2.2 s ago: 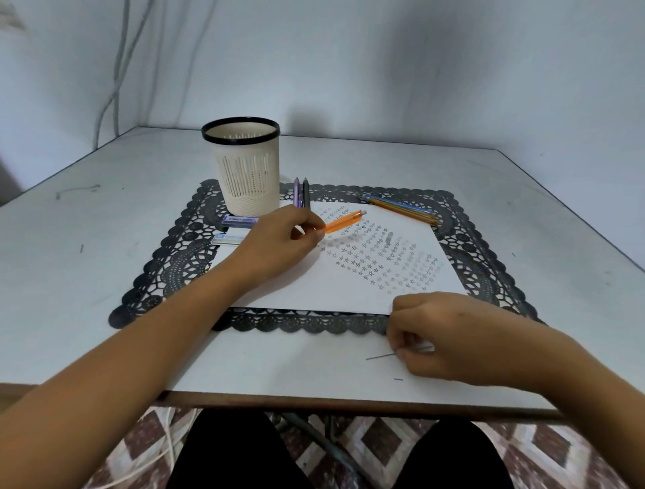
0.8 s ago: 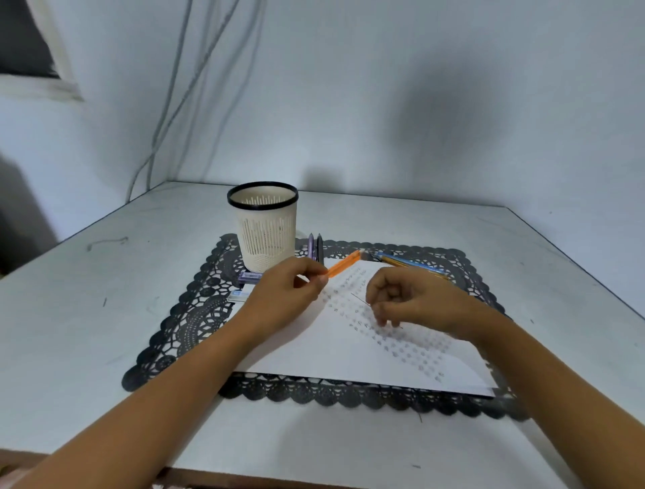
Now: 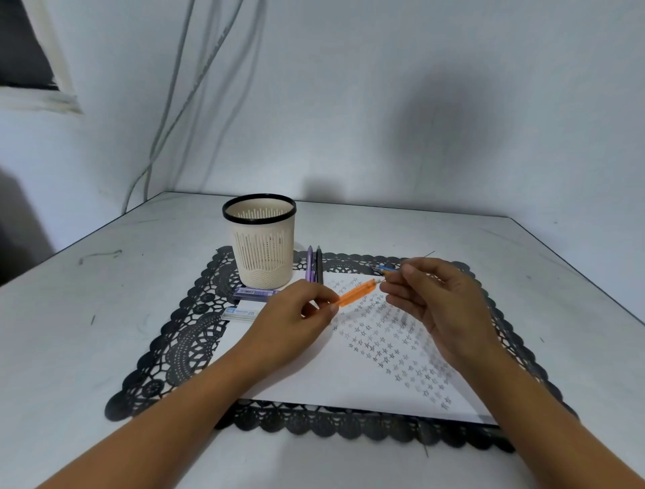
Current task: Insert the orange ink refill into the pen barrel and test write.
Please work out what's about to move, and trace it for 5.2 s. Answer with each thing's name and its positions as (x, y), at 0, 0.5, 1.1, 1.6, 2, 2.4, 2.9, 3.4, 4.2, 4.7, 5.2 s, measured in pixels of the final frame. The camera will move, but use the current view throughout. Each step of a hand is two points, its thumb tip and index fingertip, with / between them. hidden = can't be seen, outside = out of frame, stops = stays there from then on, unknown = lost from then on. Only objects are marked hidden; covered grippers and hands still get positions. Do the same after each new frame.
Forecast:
right hand: (405, 268)/(398, 265) (411, 262)/(404, 261) (405, 265)/(400, 264) (403, 267)/(395, 267) (403, 266)/(395, 266) (402, 267)/(394, 267) (402, 268)/(394, 268) (380, 286)/(372, 276) (388, 281)/(380, 257) (394, 307)/(392, 290) (394, 285)/(387, 275)

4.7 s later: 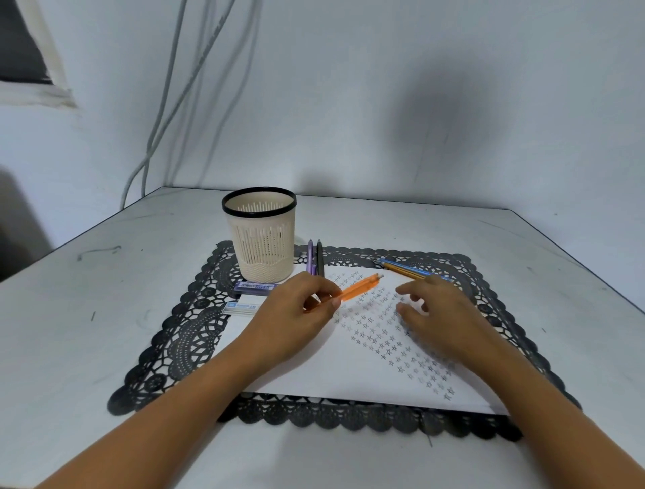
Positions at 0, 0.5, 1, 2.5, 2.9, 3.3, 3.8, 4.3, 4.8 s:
orange mechanical pencil: (341, 296) (343, 299) (346, 302) (428, 301) (429, 300) (430, 300) (417, 295) (435, 268) (512, 320)
small translucent pencil cap: hidden (391, 278) (389, 283) (473, 262) (475, 264) (476, 265) (462, 260) (491, 228) (560, 272)
left hand: (342, 296)/(349, 293) (342, 300)/(349, 297) (344, 303)/(350, 299) (369, 354)/(378, 318) (370, 354)/(378, 320) (371, 353)/(378, 323) (375, 335)/(374, 338) (362, 327)/(364, 317) (369, 351)/(372, 319)
right hand: (396, 299)/(393, 282) (396, 277)/(389, 267) (391, 281)/(382, 275) (477, 251)/(454, 283) (477, 253)/(457, 283) (475, 254)/(458, 283) (467, 247)/(437, 281) (406, 273)/(398, 284) (465, 367)/(458, 361)

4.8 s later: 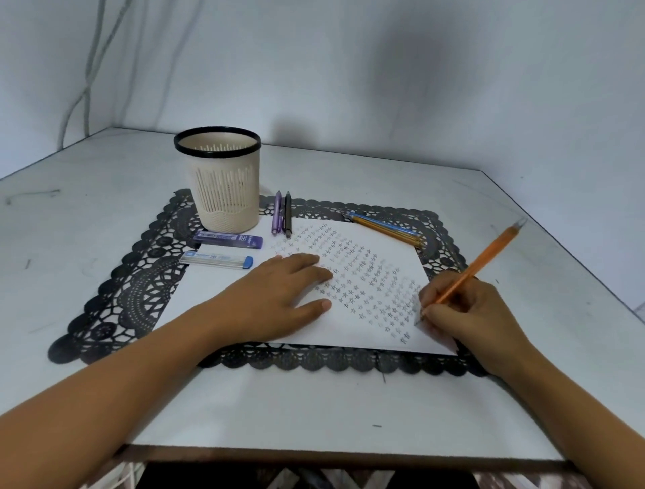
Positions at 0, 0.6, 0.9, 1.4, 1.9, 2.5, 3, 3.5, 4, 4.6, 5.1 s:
orange mechanical pencil: (471, 270) (467, 277) (468, 274) (465, 277) (473, 276) (471, 277) (469, 274) (452, 242) (343, 215) (369, 238) (373, 246)
small translucent pencil cap: (521, 223) (518, 230) (516, 228) (514, 229) (528, 234) (525, 234) (519, 226) (509, 196) (385, 171) (409, 203) (410, 199)
left hand: (333, 301)/(339, 271) (331, 302)/(339, 273) (332, 303)/(339, 273) (333, 303)/(338, 273) (333, 303)/(338, 273) (331, 302)/(339, 273) (331, 303)/(339, 273) (331, 271)/(338, 254) (316, 251)/(315, 268) (337, 284)/(333, 288) (334, 290)/(342, 286)
right hand: (424, 315)/(417, 309) (419, 320)/(414, 314) (421, 319)/(414, 315) (420, 323)/(413, 318) (420, 316)/(415, 310) (420, 318)/(414, 312) (424, 319)/(417, 315) (416, 262)/(407, 268) (352, 180)/(335, 196) (409, 190)/(392, 228) (413, 198)/(399, 233)

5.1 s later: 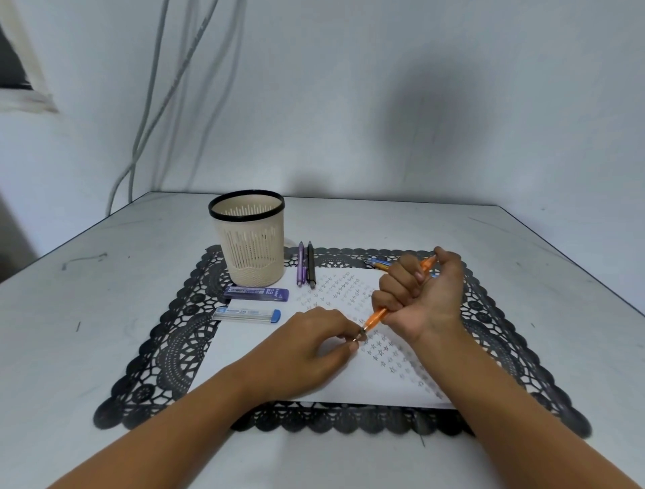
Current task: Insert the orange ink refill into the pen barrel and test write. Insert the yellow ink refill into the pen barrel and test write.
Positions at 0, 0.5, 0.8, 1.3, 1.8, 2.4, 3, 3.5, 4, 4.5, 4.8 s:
orange mechanical pencil: (397, 296) (387, 282) (368, 268) (379, 238) (314, 259) stops
yellow mechanical pencil: (383, 267) (383, 267) (383, 267) (383, 267) (383, 267) (383, 267) (403, 272) (403, 276) (371, 307) (335, 290) (336, 291)
left hand: (362, 342)/(369, 337) (350, 322)/(355, 323) (321, 289)/(326, 283) (358, 340)/(366, 307) (362, 366)/(372, 320) (363, 367)/(370, 321) (364, 367)/(373, 322) (365, 354)/(374, 311) (348, 325)/(350, 299) (330, 297)/(334, 287) (333, 297)/(335, 286)
right hand: (432, 246)/(422, 281) (431, 229)/(395, 251) (415, 238)/(402, 250) (373, 234)/(371, 224) (316, 278)/(313, 265) (336, 268)/(333, 260) (419, 283)/(418, 274) (412, 280)/(412, 278) (352, 314)/(365, 307) (382, 284)/(374, 275) (387, 279)/(382, 274)

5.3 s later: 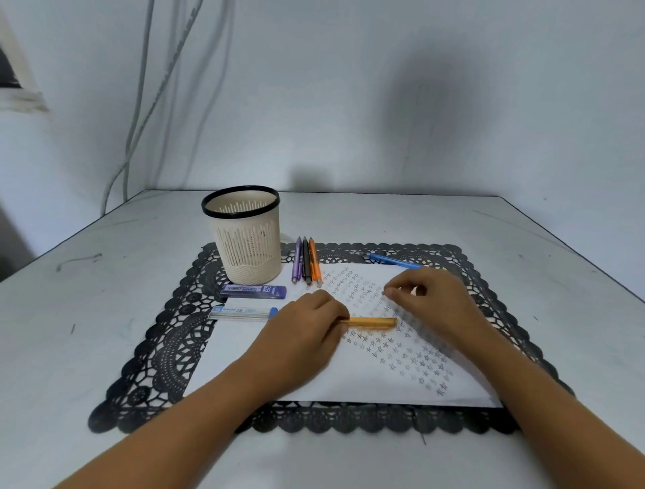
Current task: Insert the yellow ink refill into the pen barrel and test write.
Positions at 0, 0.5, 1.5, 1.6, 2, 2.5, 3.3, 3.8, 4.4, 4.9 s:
clear lead case with blue cap: (244, 313) (244, 313) (263, 314) (272, 301) (348, 273) (353, 275) (342, 284) stops
small gray pencil cap: (385, 292) (381, 307) stops
left hand: (349, 317)/(354, 311) (351, 325)/(356, 307) (267, 307)/(270, 301) (287, 295)/(289, 286) (357, 270)/(359, 255) (363, 279)/(367, 260) (325, 296)/(353, 275) (342, 294)/(349, 276) (347, 298)/(349, 284) (349, 292)/(348, 282)
right hand: (385, 286)/(380, 285) (380, 302)/(375, 293) (383, 280)/(376, 273) (378, 272)/(369, 266) (374, 269)/(358, 272) (375, 266)/(367, 277) (364, 303)/(355, 311) (365, 300)/(363, 305) (371, 298)/(368, 295) (379, 286)/(373, 292)

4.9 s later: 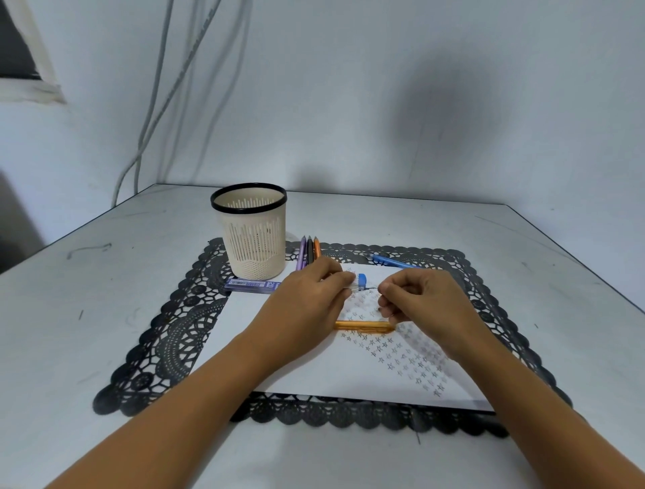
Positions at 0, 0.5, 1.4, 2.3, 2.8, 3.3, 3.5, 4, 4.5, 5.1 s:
clear lead case with blue cap: (349, 281) (349, 282) (342, 279) (347, 282) (350, 283) (372, 296) (375, 301) (376, 297) (352, 277) (245, 303)
thin pencil lead: (373, 288) (370, 289) (390, 276) (370, 319) hidden hidden hidden hidden hidden hidden
left hand: (352, 291)/(351, 281) (351, 293)/(352, 280) (343, 290)/(345, 278) (351, 292)/(352, 276) (364, 286)/(358, 264) (376, 296)/(389, 296) (382, 301)/(395, 301) (384, 300)/(385, 287) (356, 279)/(358, 262) (246, 305)/(257, 290)
right hand: (382, 286)/(375, 292) (376, 290)/(372, 290) (423, 267)/(415, 277) (397, 284)/(397, 292) (373, 279)/(356, 268) (390, 265)/(364, 261) (395, 267)/(354, 264) (401, 272)/(368, 263) (403, 269)/(391, 267) (405, 277)/(394, 278)

